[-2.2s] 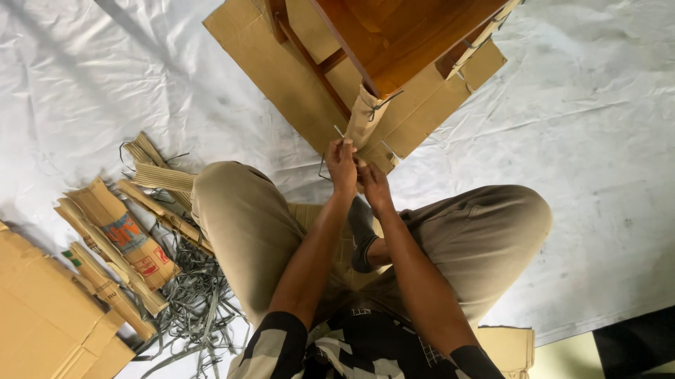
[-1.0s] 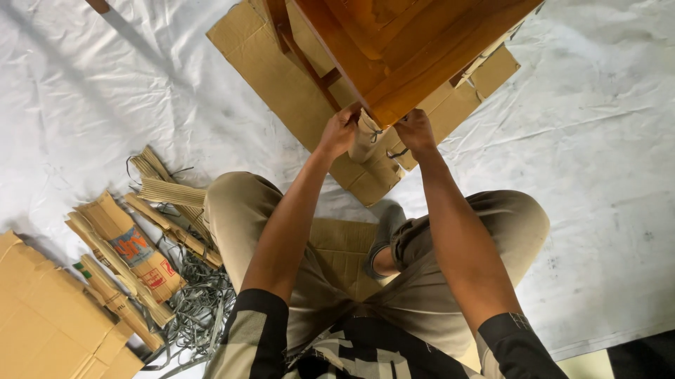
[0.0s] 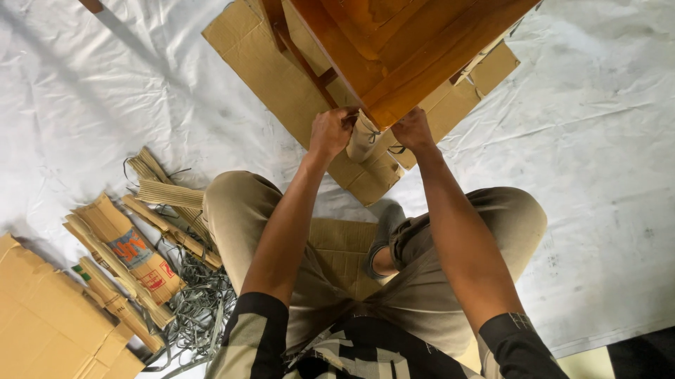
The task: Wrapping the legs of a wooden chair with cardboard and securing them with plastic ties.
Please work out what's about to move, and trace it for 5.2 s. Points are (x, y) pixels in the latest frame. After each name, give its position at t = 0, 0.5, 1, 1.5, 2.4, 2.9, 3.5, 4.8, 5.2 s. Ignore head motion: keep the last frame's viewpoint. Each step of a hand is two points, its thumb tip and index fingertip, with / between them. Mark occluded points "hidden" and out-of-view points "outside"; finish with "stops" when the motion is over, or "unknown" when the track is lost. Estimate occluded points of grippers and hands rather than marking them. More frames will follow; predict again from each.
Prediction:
dark grey plastic tie: (392, 142) (386, 130) (387, 140) (374, 153) (369, 159) (362, 164) (368, 167) (365, 157) (367, 159)
left hand: (352, 120)/(351, 121) (345, 132)/(345, 129) (351, 138)/(349, 135) (362, 149)/(358, 143) (365, 151)/(362, 145) (366, 152)/(363, 155) (370, 157)/(365, 156) (364, 166)/(365, 158) (364, 162)/(364, 159)
right hand: (387, 118)/(394, 125) (397, 127)/(390, 130) (394, 146)/(386, 144) (385, 156)/(378, 155) (364, 167)/(360, 171) (354, 172)/(354, 174) (378, 175)/(377, 169) (369, 154)/(373, 156) (374, 172)/(369, 164)

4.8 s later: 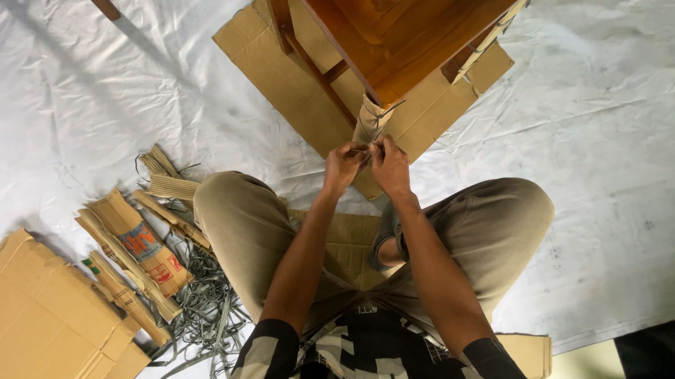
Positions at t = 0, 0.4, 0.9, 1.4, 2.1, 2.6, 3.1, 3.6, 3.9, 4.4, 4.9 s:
dark grey plastic tie: (368, 148) (369, 150) (371, 152) (371, 150) (364, 145) (367, 143) (361, 147) (365, 137) (365, 130) (368, 133) (371, 140)
left hand: (367, 157)/(368, 150) (367, 154)/(367, 151) (369, 150)/(368, 150) (366, 151)/(366, 151) (358, 139)/(356, 139) (362, 137)/(365, 140) (361, 152)/(362, 145) (351, 140)/(348, 138) (348, 129)/(348, 126) (353, 125)/(354, 123) (355, 148)/(355, 147)
right hand: (372, 145)/(376, 147) (376, 162)/(372, 154) (380, 169)/(375, 162) (374, 156)/(375, 155) (367, 145)/(365, 146) (371, 146)/(373, 151) (367, 147)/(369, 144) (379, 142)/(379, 141) (379, 147)/(372, 141) (384, 149)/(377, 145) (392, 138)/(385, 133)

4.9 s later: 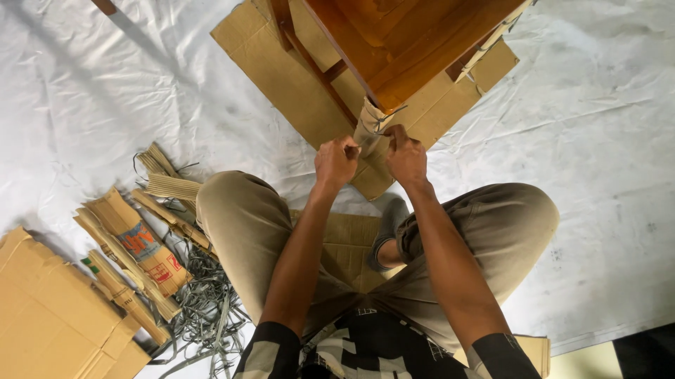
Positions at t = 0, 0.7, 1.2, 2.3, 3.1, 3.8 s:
dark grey plastic tie: (371, 143) (370, 150) (367, 156) (368, 157) (368, 145) (373, 138)
left hand: (355, 151)/(356, 150) (371, 158)/(367, 157) (370, 162)/(369, 158) (360, 169)/(365, 164) (366, 145)/(365, 144) (366, 142)/(367, 144)
right hand: (393, 141)/(386, 135) (364, 165)/(358, 166) (366, 148)/(375, 148) (373, 152)/(365, 145) (370, 151)/(368, 148) (372, 146)/(368, 141)

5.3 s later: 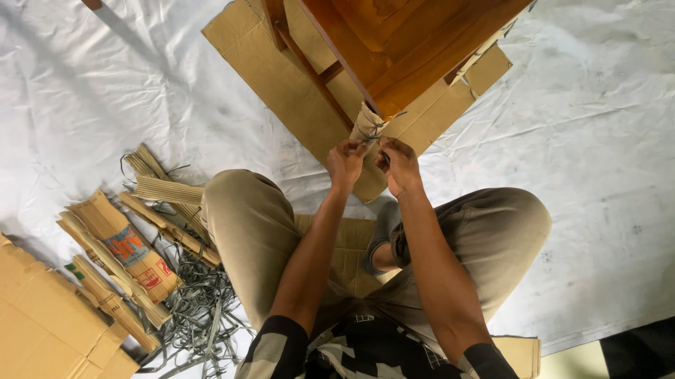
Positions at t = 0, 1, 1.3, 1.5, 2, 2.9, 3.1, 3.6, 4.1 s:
left hand: (365, 147)/(363, 147) (367, 150)/(364, 149) (367, 149)/(364, 149) (367, 152)/(363, 152) (347, 177)/(344, 174) (265, 231)/(263, 229) (269, 244)/(269, 238) (273, 241)/(267, 238) (275, 244)/(263, 241)
right hand: (380, 143)/(379, 143) (389, 140)/(387, 140) (395, 131)/(390, 127) (399, 130)/(394, 126) (394, 144)/(392, 138) (285, 211)/(286, 209) (277, 216)/(278, 214) stops

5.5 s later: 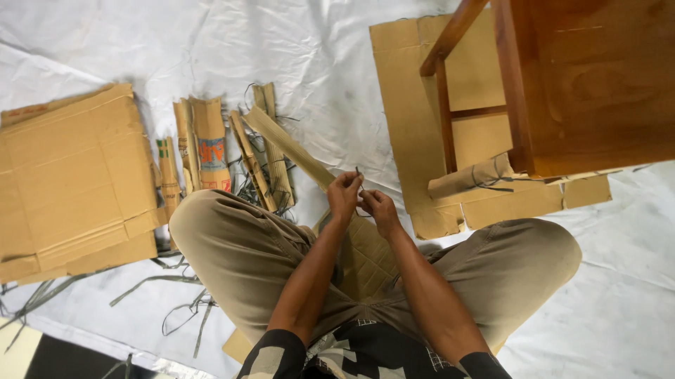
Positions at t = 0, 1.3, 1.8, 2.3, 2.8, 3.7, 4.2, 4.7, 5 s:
dark grey plastic tie: (359, 187) (487, 218) (490, 220) (479, 223) (468, 203) (444, 218) (434, 220) (448, 213) (447, 213)
left hand: (361, 179)/(360, 176) (476, 178)/(487, 171) (473, 178)/(491, 170) (460, 185)/(462, 184) (444, 181)/(439, 182) (459, 208)/(451, 208) (456, 215)/(447, 213) (444, 213)/(441, 212) (447, 215)/(445, 215)
right hand: (361, 193)/(360, 193) (508, 200)/(503, 204) (501, 192)/(501, 198) (492, 198)/(491, 203) (483, 206)/(476, 205) (442, 215)/(438, 216) (429, 220)/(426, 216) (459, 213)/(459, 212) (453, 202)/(457, 206)

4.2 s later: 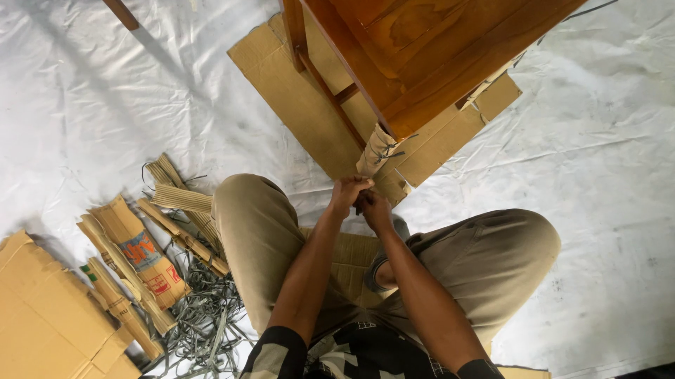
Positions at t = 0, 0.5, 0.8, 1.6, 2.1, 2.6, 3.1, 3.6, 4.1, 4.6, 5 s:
dark grey plastic tie: (363, 196) (370, 183) (369, 184) (369, 178) (372, 175) (373, 174) (374, 175) (371, 171) (369, 176) (373, 168) (376, 167)
left hand: (374, 182)/(370, 184) (367, 185)/(365, 185) (370, 185)/(369, 186) (367, 179)/(365, 176) (371, 172)/(367, 175) (363, 165)/(369, 170) (367, 171)/(369, 173) (371, 181)/(369, 165) (368, 176)/(364, 175) (365, 169)/(364, 170) (364, 166)/(364, 166)
right hand: (359, 199)/(356, 195) (377, 179)/(378, 177) (366, 173)/(373, 173) (375, 179)/(370, 170) (375, 179)/(373, 175) (372, 175)/(375, 176) (375, 176)/(379, 173) (374, 176)/(373, 173) (376, 177)/(376, 170) (391, 171)/(392, 170) (392, 174)/(391, 170)

